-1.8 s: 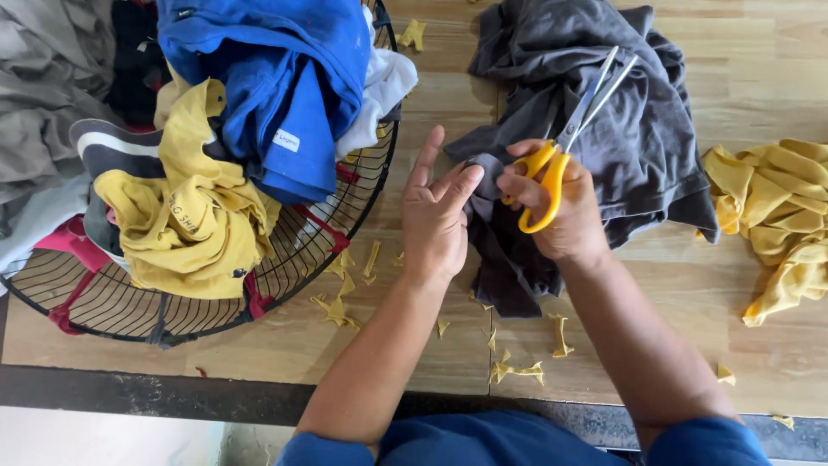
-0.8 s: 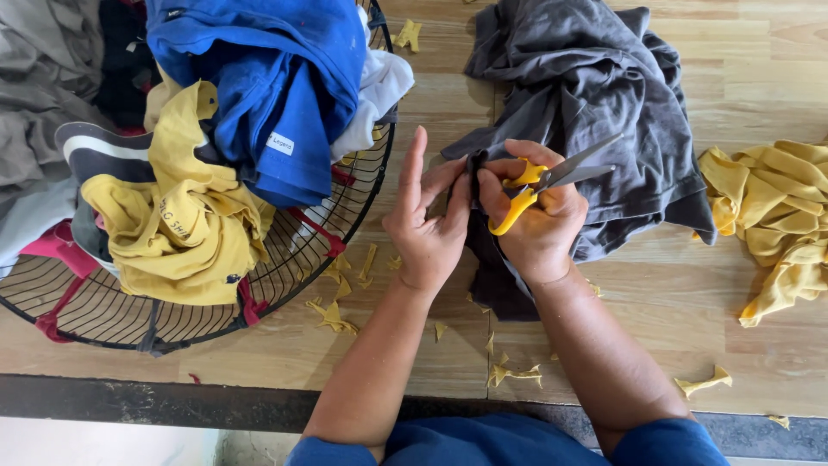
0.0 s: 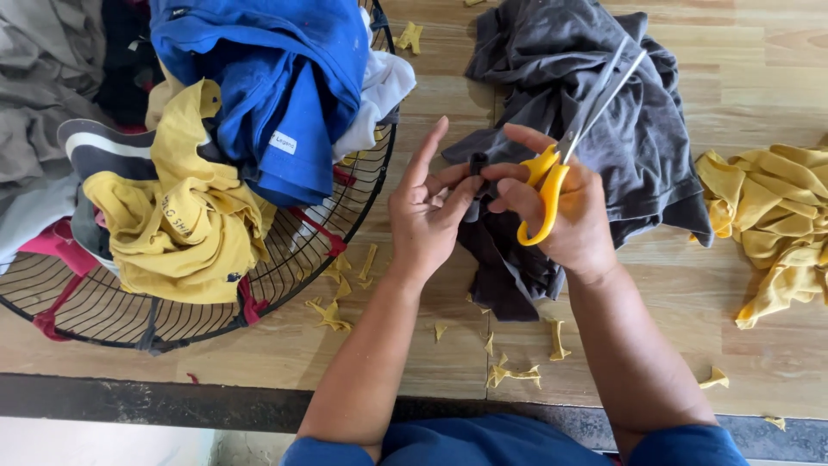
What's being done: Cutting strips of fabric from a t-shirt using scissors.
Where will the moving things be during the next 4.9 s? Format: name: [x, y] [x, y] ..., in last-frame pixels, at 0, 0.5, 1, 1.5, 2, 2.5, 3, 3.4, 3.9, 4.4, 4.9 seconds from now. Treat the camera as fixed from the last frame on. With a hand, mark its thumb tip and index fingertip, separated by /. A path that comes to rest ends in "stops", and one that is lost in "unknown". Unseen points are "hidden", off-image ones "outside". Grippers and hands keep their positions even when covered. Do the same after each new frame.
yellow-handled scissors: [564, 151] [583, 147] [582, 167] [559, 207] [577, 158] [608, 139] [604, 168] [534, 225] [543, 234] [541, 243] [541, 241]
left hand: [483, 183]/[442, 123] [488, 198]/[446, 122] [495, 190]/[494, 176] [487, 197]/[468, 148] [500, 200]/[474, 135] [529, 207]/[520, 159] [515, 186]/[496, 168] [501, 186]/[490, 140] [512, 201]/[501, 128] [517, 201]/[486, 118] [520, 206]/[496, 131]
right hand: [502, 189]/[512, 132] [502, 185]/[530, 137] [500, 193]/[526, 137] [495, 208]/[508, 160] [510, 202]/[521, 156] [518, 164]/[544, 144] [525, 181]/[547, 166] [505, 274]/[500, 219] [533, 302]/[516, 256] [523, 307]/[516, 231] [519, 303]/[523, 256]

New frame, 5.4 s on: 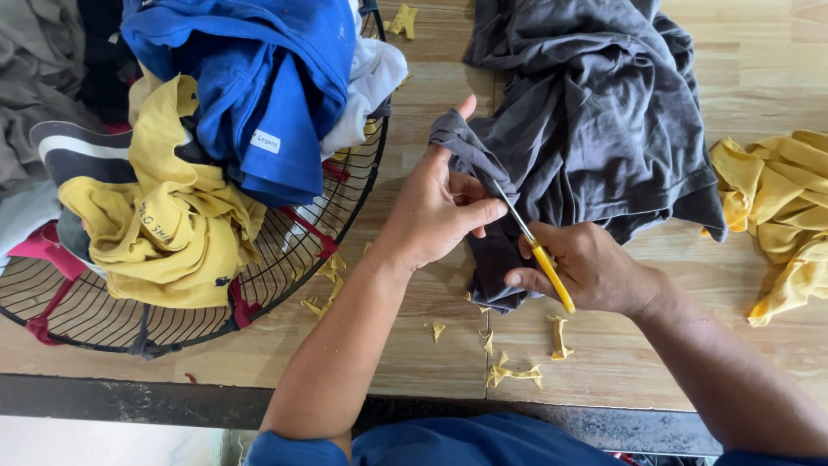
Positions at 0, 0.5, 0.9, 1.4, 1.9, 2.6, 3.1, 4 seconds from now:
yellow-handled scissors: [530, 239] [524, 242] [520, 240] [524, 218] [525, 223] [573, 211] [583, 183] [581, 147]
left hand: [505, 203]/[482, 117] [502, 217]/[484, 123] [506, 215]/[487, 139] [503, 183]/[495, 183] [500, 187]/[490, 168] [503, 193]/[502, 183] [498, 208]/[496, 190] [506, 219]/[512, 207]
right hand: [511, 283]/[528, 259] [502, 281]/[525, 251] [500, 276]/[524, 248] [498, 257]/[521, 235] [505, 270]/[516, 256] [522, 258]/[521, 228] [513, 206]/[530, 167] [525, 213]/[525, 147]

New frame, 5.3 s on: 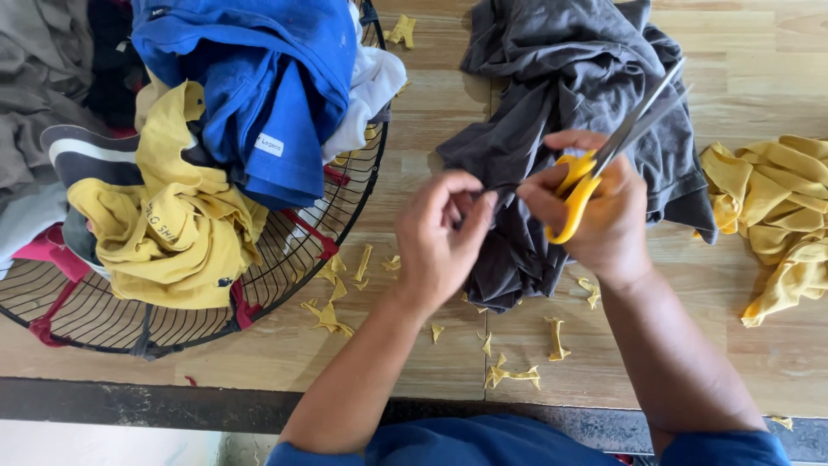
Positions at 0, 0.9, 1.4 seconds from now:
yellow-handled scissors: [596, 162] [588, 186] [610, 190]
left hand: [493, 195]/[483, 186] [509, 200]/[497, 163] [485, 198]/[497, 206]
right hand: [525, 196]/[551, 142] [522, 205]/[537, 183] [526, 209]/[550, 176]

